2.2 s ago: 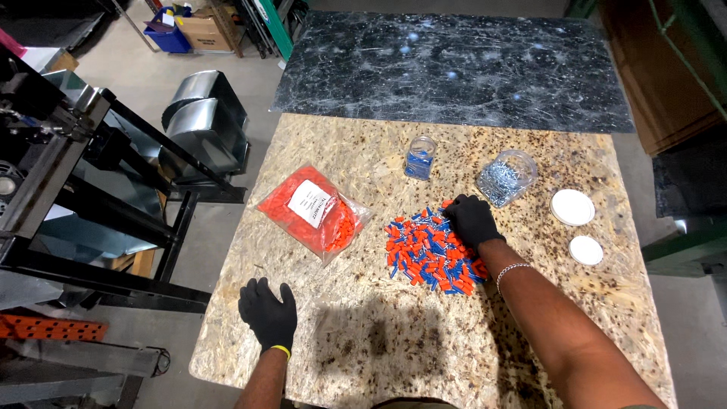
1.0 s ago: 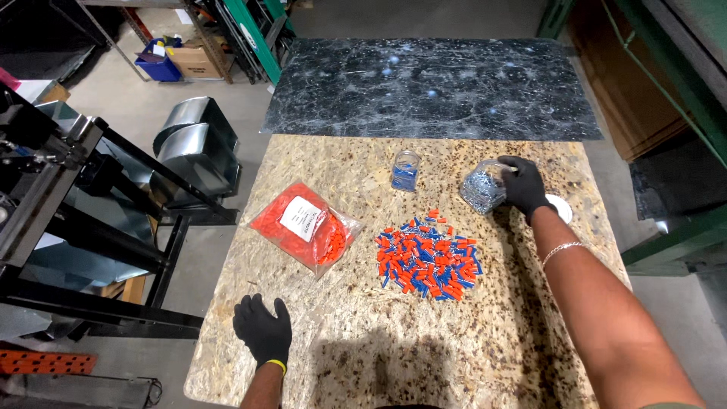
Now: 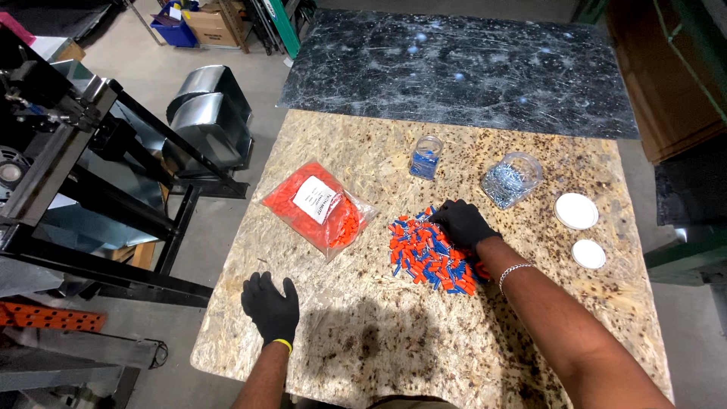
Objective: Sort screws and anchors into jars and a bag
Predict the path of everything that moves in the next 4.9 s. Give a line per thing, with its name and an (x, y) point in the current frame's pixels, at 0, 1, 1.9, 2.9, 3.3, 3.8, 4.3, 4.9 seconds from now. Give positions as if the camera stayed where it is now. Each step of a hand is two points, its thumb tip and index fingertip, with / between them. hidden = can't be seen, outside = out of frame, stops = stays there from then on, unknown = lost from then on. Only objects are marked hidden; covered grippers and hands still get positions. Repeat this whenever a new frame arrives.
small silver screw: hidden hidden (449, 230) (534, 164) hidden hidden hidden hidden
right hand: (436, 223)/(428, 220) (451, 226)/(433, 217) (453, 228)/(449, 228) (537, 168)/(534, 160) (460, 214)/(454, 214) (448, 209)/(442, 200) (457, 216)/(453, 210) (441, 217)/(438, 210)

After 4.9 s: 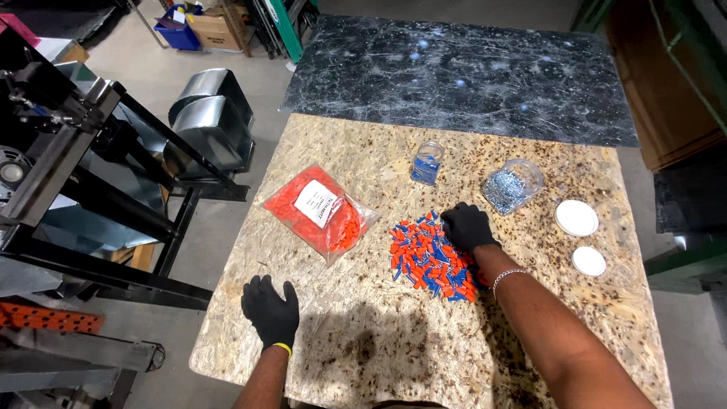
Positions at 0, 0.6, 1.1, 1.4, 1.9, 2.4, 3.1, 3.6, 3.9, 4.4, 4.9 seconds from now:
few silver screws: hidden hidden hidden hidden hidden hidden hidden (469, 239) (473, 237) (524, 181) (531, 175)
right hand: (442, 222)/(439, 215) (446, 222)/(443, 220) (403, 226)/(401, 231) (427, 158)/(422, 165) (461, 168)/(463, 183) (503, 238)/(498, 239) (467, 252)/(461, 241) (472, 244)/(466, 241) (478, 237)/(474, 237) (530, 180)/(523, 188) (537, 171)/(534, 167)

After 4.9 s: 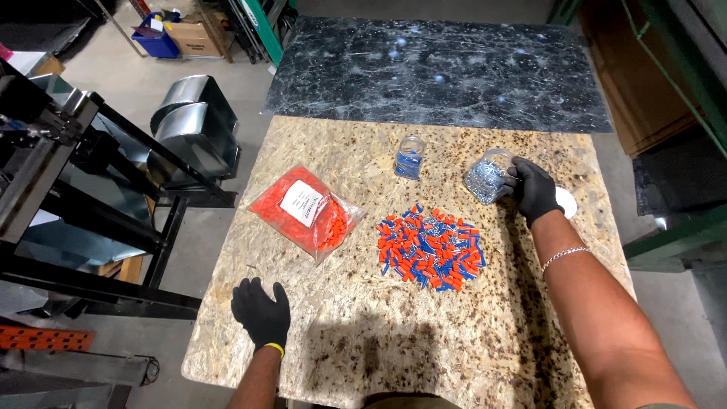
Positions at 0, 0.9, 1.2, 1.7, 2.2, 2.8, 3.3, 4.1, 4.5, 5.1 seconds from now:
small silver screw: hidden hidden hidden hidden hidden hidden hidden (440, 210) (508, 153) hidden
right hand: (516, 161)/(513, 158) (504, 151)/(499, 154) (509, 145)/(497, 156) (508, 162)/(506, 155) (513, 174)/(498, 172) (433, 216)/(429, 215) (428, 234)/(431, 227) (447, 203)/(445, 204) (512, 153)/(508, 153) (455, 196)/(453, 199)

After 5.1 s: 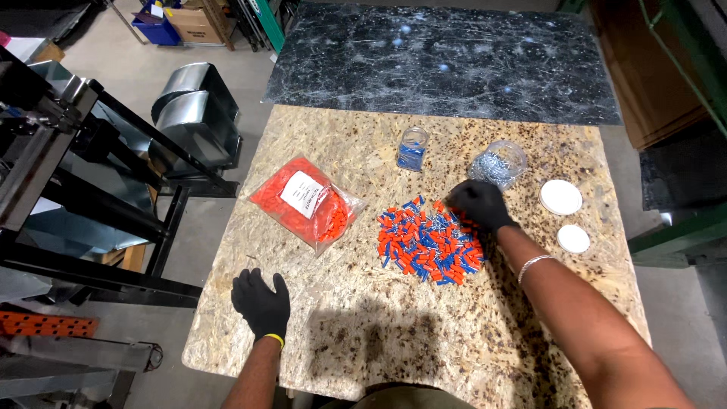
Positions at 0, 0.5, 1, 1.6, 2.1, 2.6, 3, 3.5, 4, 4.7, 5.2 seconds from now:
small silver screw: hidden hidden (434, 218) (453, 201) hidden hidden hidden hidden hidden hidden hidden
small silver screw: hidden hidden hidden hidden hidden hidden hidden hidden (427, 219) (462, 192) hidden
right hand: (458, 188)/(455, 190) (436, 219)/(426, 216) (435, 222)/(442, 225) (451, 202)/(450, 200) (519, 151)/(517, 135) (441, 202)/(440, 208) (421, 223)/(416, 215) (432, 219)/(425, 215) (427, 222)/(421, 220) (453, 193)/(454, 194) (525, 157)/(523, 149)

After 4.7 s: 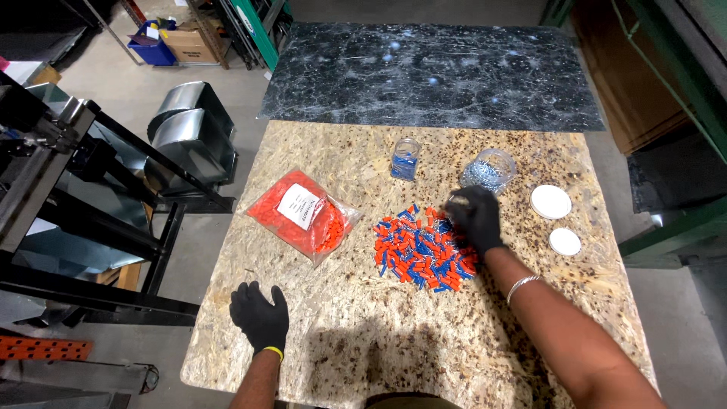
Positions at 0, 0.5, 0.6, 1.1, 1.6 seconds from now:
right hand: (446, 201)/(447, 201) (514, 164)/(512, 157) (513, 165)/(507, 164) (441, 224)/(435, 205) (405, 246)/(395, 237)

